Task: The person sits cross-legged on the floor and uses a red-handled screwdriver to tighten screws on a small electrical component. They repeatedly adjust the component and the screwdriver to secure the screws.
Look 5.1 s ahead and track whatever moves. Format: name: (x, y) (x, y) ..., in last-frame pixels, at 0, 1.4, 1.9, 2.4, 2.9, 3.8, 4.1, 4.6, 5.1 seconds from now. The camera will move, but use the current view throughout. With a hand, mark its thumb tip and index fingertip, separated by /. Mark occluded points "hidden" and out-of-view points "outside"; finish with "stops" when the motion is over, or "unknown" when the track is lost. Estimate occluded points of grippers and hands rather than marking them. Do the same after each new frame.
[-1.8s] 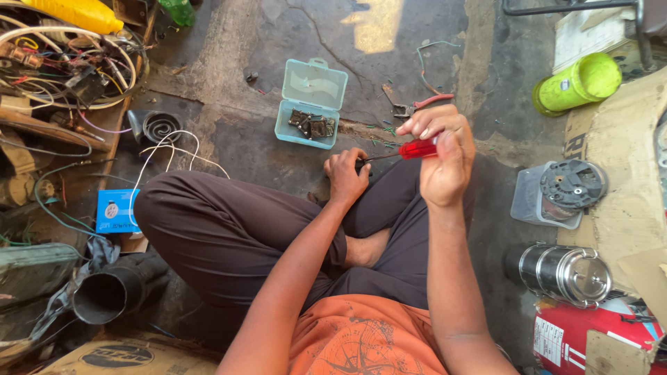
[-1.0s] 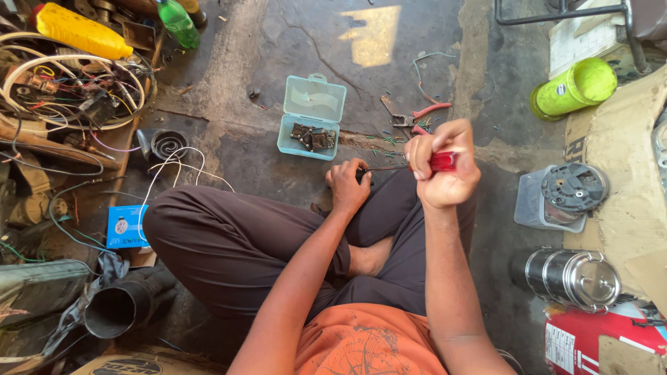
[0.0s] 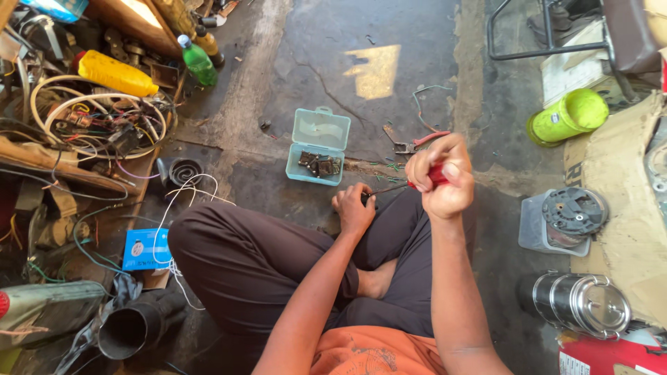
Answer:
right hand: (453, 161)/(436, 169) (471, 158)/(439, 155) (471, 162)/(438, 155) (465, 168)/(427, 163) (463, 175)/(427, 163) (467, 146)/(427, 160) (454, 159)/(421, 163) (449, 159)/(419, 162) (460, 160)/(423, 163)

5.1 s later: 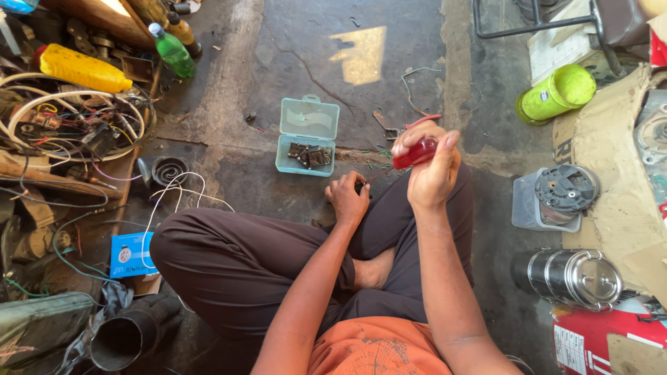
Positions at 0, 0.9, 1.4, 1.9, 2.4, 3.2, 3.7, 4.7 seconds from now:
red-handled screwdriver: (401, 160) (419, 170) (416, 173) (413, 169) (412, 169) (418, 163) (415, 160) (420, 153)
left hand: (368, 186)/(363, 183) (362, 198)/(356, 177) (363, 191)/(360, 179) (363, 190)/(362, 178) (365, 188)/(360, 178) (367, 185)/(361, 178) stops
right hand: (455, 143)/(416, 147) (496, 156)/(442, 153) (480, 157)/(432, 158) (477, 152)/(430, 151) (458, 161)/(443, 154) (459, 141)/(446, 144) (455, 140)/(436, 149) (466, 128)/(444, 128)

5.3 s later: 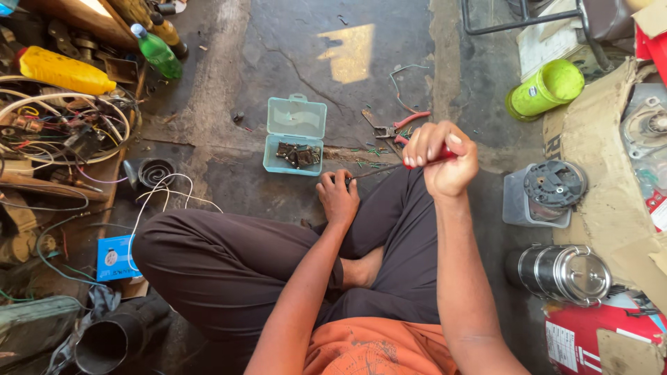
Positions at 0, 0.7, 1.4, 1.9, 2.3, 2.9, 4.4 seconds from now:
red-handled screwdriver: (409, 164) (400, 154) (397, 162) (401, 156) (405, 156) (424, 167) (406, 162)
right hand: (453, 137)/(437, 154) (443, 133)/(422, 139) (448, 139)/(423, 148) (428, 127)/(428, 135) (417, 154)/(436, 157) (424, 166)/(435, 157) (422, 173)/(432, 163)

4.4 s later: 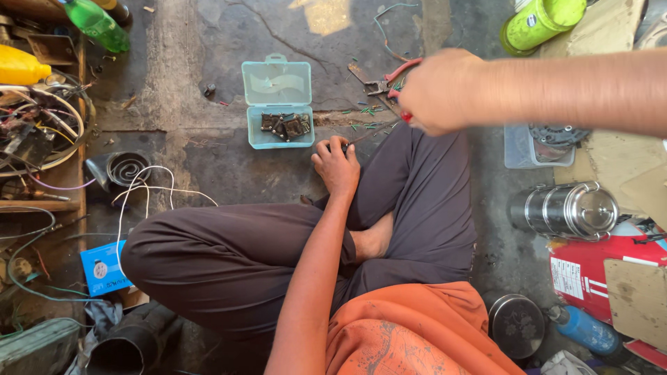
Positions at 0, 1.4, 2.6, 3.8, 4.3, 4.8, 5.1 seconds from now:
red-handled screwdriver: (405, 116) (395, 119) (392, 118) (402, 102) (396, 106) (405, 111) (404, 108)
small black electrical component: (345, 149) (343, 148) (343, 148) (342, 149) (338, 159) stops
left hand: (352, 148)/(344, 143) (351, 148)/(347, 143) (351, 149)/(346, 143) (350, 152)/(345, 142) (331, 160)/(328, 134) (329, 164)/(329, 141) (326, 165)/(332, 141)
right hand: (424, 126)/(434, 113) (425, 116)/(426, 110) (404, 121)/(419, 112) (400, 113)/(401, 76) (405, 113)/(402, 81) (425, 102)/(442, 90) (413, 115)/(408, 75)

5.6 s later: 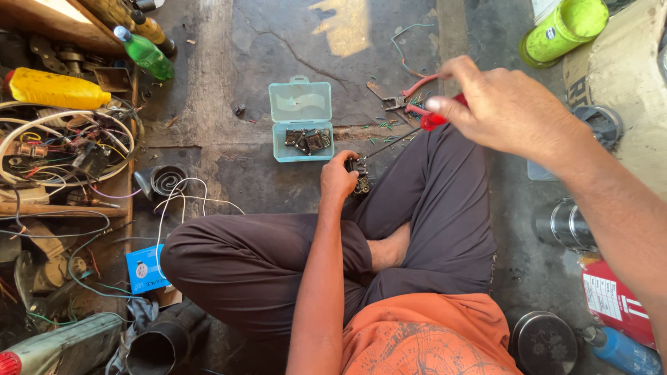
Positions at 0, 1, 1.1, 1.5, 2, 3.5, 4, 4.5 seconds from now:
red-handled screwdriver: (428, 122) (421, 120) (422, 119) (424, 117) (433, 130) (425, 155) (436, 162) (430, 166)
left hand: (357, 173)/(354, 156) (362, 163)/(355, 154) (362, 163)/(355, 154) (361, 165)/(355, 154) (366, 172)/(358, 154) (367, 183)/(362, 153) (355, 187)/(362, 155) (356, 188)/(364, 155)
right hand: (446, 106)/(454, 77) (436, 115)/(432, 107) (433, 123)/(425, 99) (435, 119)/(445, 71) (443, 120)/(469, 87) (431, 150)/(454, 152) (442, 165)/(460, 165) (472, 168)/(457, 154)

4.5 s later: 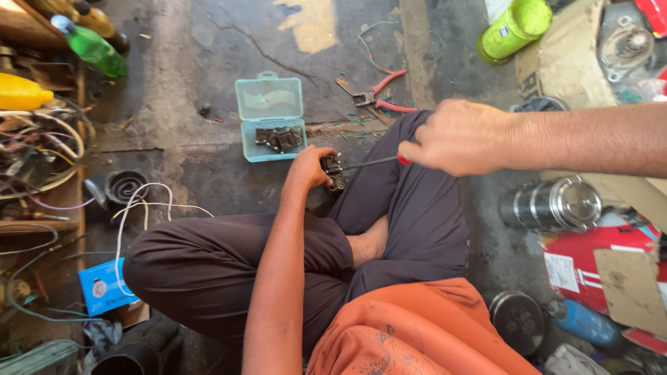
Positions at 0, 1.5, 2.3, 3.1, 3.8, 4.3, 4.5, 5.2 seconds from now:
red-handled screwdriver: (402, 158) (405, 150) (402, 144) (406, 144) (399, 139) stops
left hand: (329, 186)/(335, 153) (333, 177)/(334, 152) (333, 167)/(342, 151) (347, 171)/(345, 166) (342, 169)/(343, 164) stops
right hand: (441, 158)/(427, 146) (403, 149)/(422, 142) (414, 133)/(430, 140) (416, 136)/(431, 132) (418, 142)/(415, 136) (423, 144)/(415, 144) (407, 136)/(413, 106) (414, 135)/(426, 126)

